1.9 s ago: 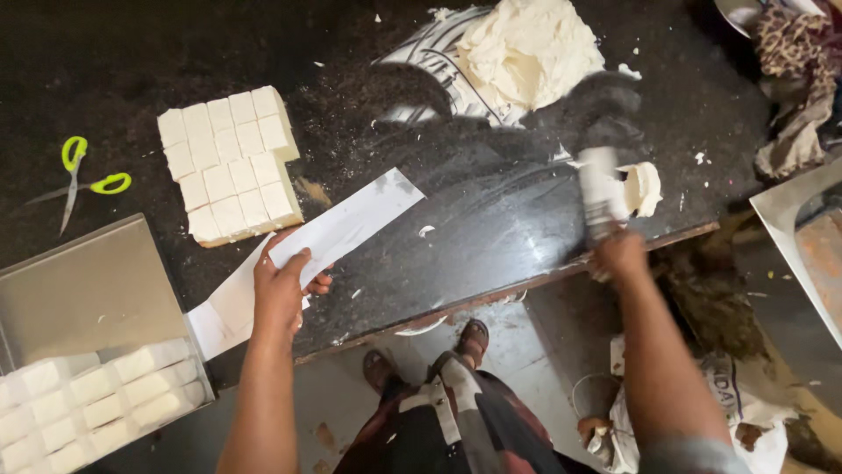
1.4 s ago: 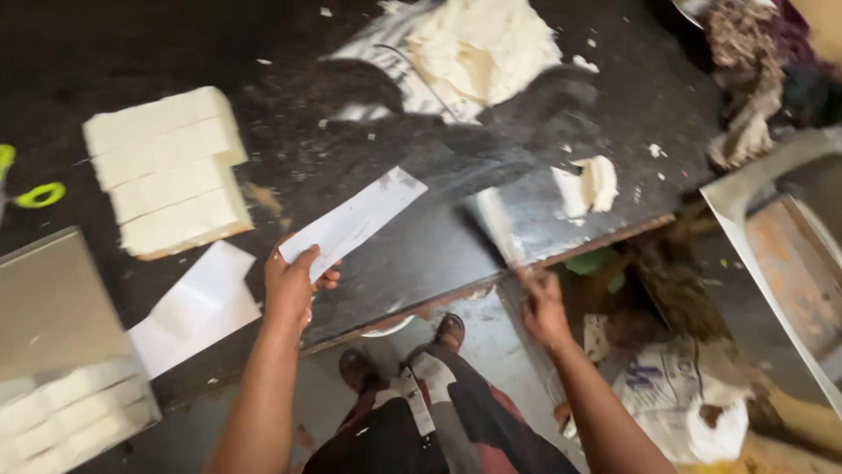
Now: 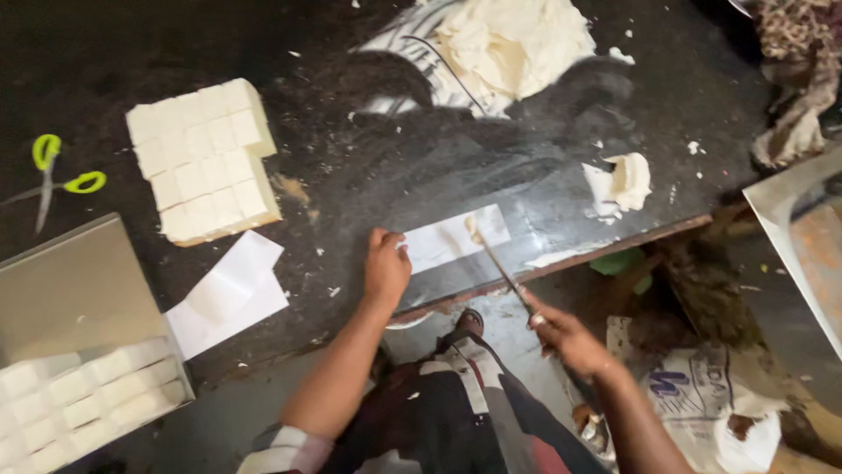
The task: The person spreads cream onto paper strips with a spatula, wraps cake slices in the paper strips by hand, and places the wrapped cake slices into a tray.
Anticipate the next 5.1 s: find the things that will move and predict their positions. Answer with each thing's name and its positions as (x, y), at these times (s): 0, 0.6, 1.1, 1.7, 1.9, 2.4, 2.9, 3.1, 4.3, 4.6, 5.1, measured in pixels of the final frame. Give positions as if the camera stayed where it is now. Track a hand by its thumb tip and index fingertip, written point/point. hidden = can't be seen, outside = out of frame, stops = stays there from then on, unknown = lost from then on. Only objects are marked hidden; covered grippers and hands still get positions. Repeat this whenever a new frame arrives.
metal spatula with dark handle: (516, 290) (517, 246) (419, 297) (465, 259) (549, 219) (581, 219) stops
white paper strip: (451, 238) (424, 243) (420, 239) (417, 241) (424, 236) (412, 242) (407, 231) (415, 229) (428, 236) stops
frosted cake slice: (251, 130) (251, 130) (251, 130) (251, 130) (251, 130) (251, 130) (257, 144) (255, 140) (500, 200) (499, 204) (474, 211)
left hand: (404, 251)/(403, 241) (376, 272)/(376, 265) (358, 279)/(362, 272) (362, 280)/(360, 275) (365, 270)/(362, 270) (355, 256)/(344, 241) (341, 265)/(332, 247) (346, 267)/(336, 247) (366, 253)/(352, 239) stops
right hand: (536, 321)/(529, 296) (514, 275)/(516, 266) (409, 340)/(407, 307) (458, 299)/(456, 273) (536, 247)/(533, 227) (326, 194)/(322, 140) (246, 168)/(250, 94) (249, 163)/(249, 92) (488, 207)/(534, 159) (493, 205)/(511, 195) (461, 232)/(494, 186)

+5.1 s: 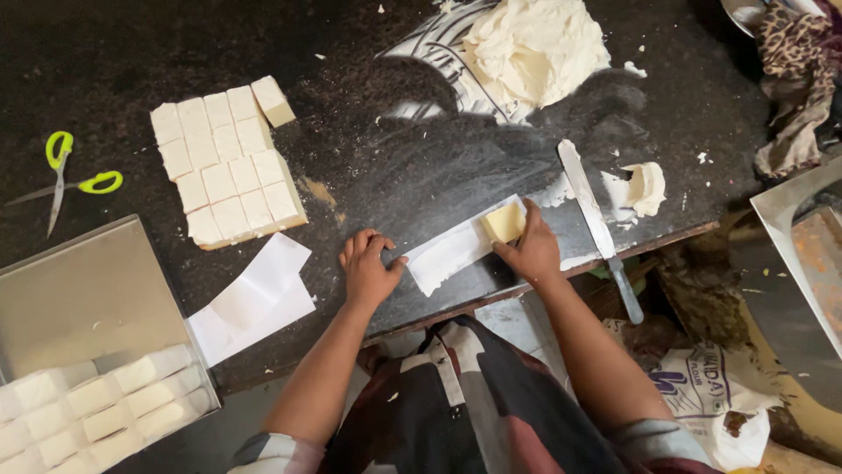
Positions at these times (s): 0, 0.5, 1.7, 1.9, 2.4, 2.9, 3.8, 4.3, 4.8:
white paper strip: (463, 245) (466, 246) (442, 255) (443, 255) (442, 256) (443, 256) (420, 271) (301, 292) (95, 331)
frosted cake slice: (504, 222) (521, 218) (470, 238) (474, 236) (472, 239) (465, 242) (419, 271) (300, 293) (92, 330)
left hand: (403, 261)/(391, 249) (403, 261)/(391, 248) (401, 261)/(390, 249) (401, 262)/(390, 249) (400, 262)/(389, 250) (401, 263)/(390, 251) (365, 279)/(360, 265) (261, 320)/(258, 308) outside
right hand: (496, 244)/(529, 200) (528, 224)/(558, 205) (456, 257)/(490, 215) (466, 250)/(494, 216) (463, 261)/(489, 222) (464, 254)/(490, 236) (425, 280)/(448, 244) (300, 317)/(289, 256) (113, 329)/(60, 304)

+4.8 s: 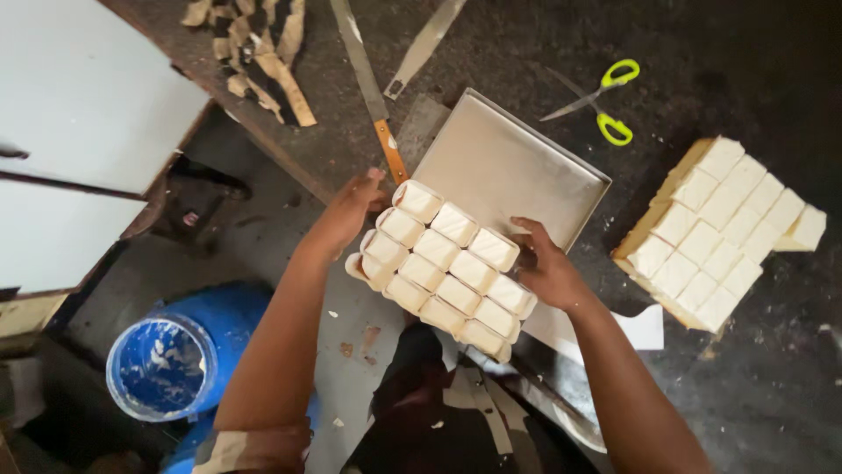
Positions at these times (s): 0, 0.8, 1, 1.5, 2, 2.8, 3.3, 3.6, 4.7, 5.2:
frosted cake slice: (495, 249) (477, 252) stops
white paper strip: (616, 330) (616, 330) (600, 363) (599, 354) (599, 361) (601, 361) (677, 416) (734, 454) (750, 420) (754, 408)
white paper strip: hidden hidden hidden hidden hidden hidden (584, 351) (617, 369) (633, 383) (633, 383)
left hand: (369, 172)/(372, 174) (641, 360)/(670, 301) (609, 361)/(641, 329) (606, 349)/(623, 328) (607, 341)/(611, 337) (600, 346)/(617, 327) (581, 340)/(611, 329) (711, 467)/(735, 451) (739, 436)/(735, 414) (727, 431)/(721, 421)
right hand: (518, 273)/(515, 221) (641, 373)/(662, 330) (631, 372)/(639, 360) (647, 357)/(644, 329) (651, 371)/(654, 355) (654, 413)/(650, 403) (749, 471)/(749, 469) outside outside outside

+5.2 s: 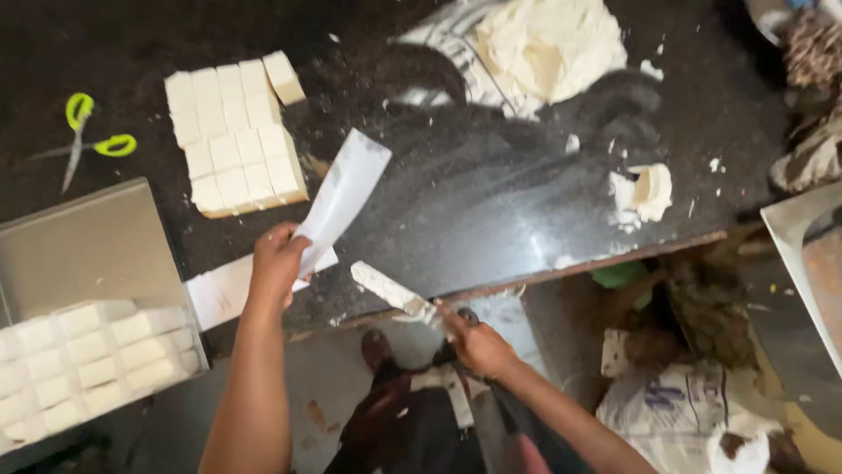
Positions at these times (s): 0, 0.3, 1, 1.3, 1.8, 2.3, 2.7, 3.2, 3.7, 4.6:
metal spatula with dark handle: (418, 307) (573, 187) (575, 319) (646, 320) (561, 310) (564, 210) (548, 198) (462, 279) (528, 227) (603, 201)
white paper strip: (342, 198) (348, 219) (473, 197) (486, 209) (486, 213) (472, 209) (460, 202) (454, 200) (460, 208) (425, 238)
left hand: (309, 239)/(313, 234) (314, 245)/(312, 232) (437, 223)/(438, 200) (446, 233)/(453, 212) (445, 229)/(446, 224) (426, 255)/(429, 241) (419, 264)/(419, 254) (408, 272)/(413, 254) (418, 264)/(420, 256) (356, 254)/(359, 229)
right hand: (475, 342)/(479, 339) (560, 217)/(562, 217) (584, 351)/(577, 316) (648, 352)/(674, 318) (576, 329)/(569, 293) (564, 240)/(564, 207) (550, 218)/(552, 195) (467, 310)/(460, 283) (530, 252)/(526, 229) (304, 107)/(307, 28)

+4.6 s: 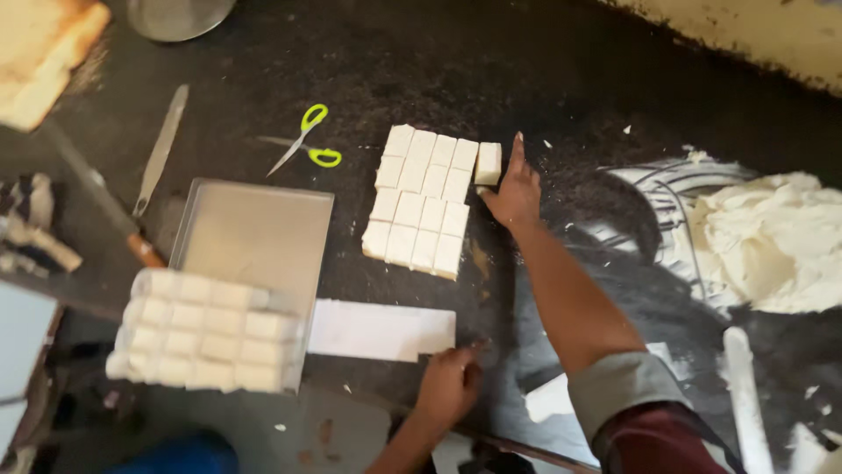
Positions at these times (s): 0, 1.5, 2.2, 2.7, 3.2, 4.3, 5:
white paper strip: (553, 395) (606, 370) (604, 372) (595, 377) (597, 377) (580, 378) (576, 379)
frosted cake slice: (488, 163) (691, 355) (684, 351) (661, 374) (678, 367) (618, 374) (604, 372)
left hand: (472, 368)/(487, 345) (524, 354)/(518, 318) stops
right hand: (482, 194)/(526, 134) (683, 369)/(712, 346) (699, 358)/(726, 347) (646, 378)/(718, 366) (654, 375)/(703, 355) (601, 386)/(636, 371) (587, 386)/(627, 369)

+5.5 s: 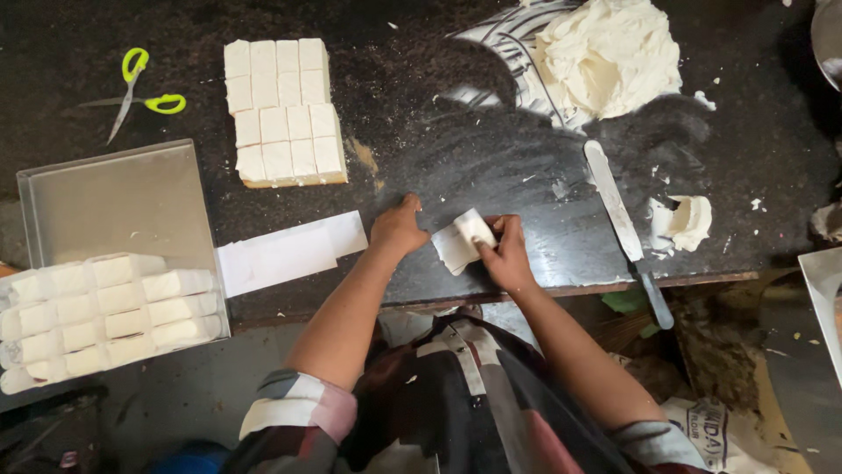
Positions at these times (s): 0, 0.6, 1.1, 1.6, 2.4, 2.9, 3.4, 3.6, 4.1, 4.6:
white paper strip: (462, 241) (444, 245) (233, 234) (127, 250) (146, 255) (146, 252) (132, 260) stops
frosted cake slice: (474, 232) (443, 245) (228, 235) (116, 252) (135, 257) (138, 252) (126, 259) stops
white paper strip: (289, 254) (289, 254) (289, 254) (289, 254) (289, 254) (289, 254) (283, 253) (294, 250) (310, 248) (317, 249)
left hand: (426, 236)/(415, 206) (389, 254)/(388, 235) (130, 318)/(113, 312) outside (137, 279)/(135, 266) (151, 272)/(147, 266) (160, 278)/(161, 261) (201, 261)/(205, 241) (264, 238)/(263, 203) (277, 235)/(293, 213)
right hand: (479, 240)/(496, 226) (452, 257)/(467, 228) (257, 247)/(228, 185) (168, 253)/(128, 209) (193, 241)/(205, 222) (186, 240)/(197, 223) (306, 253)/(323, 224) (324, 244)/(340, 212) (330, 231)/(344, 227) (336, 225)/(342, 217)

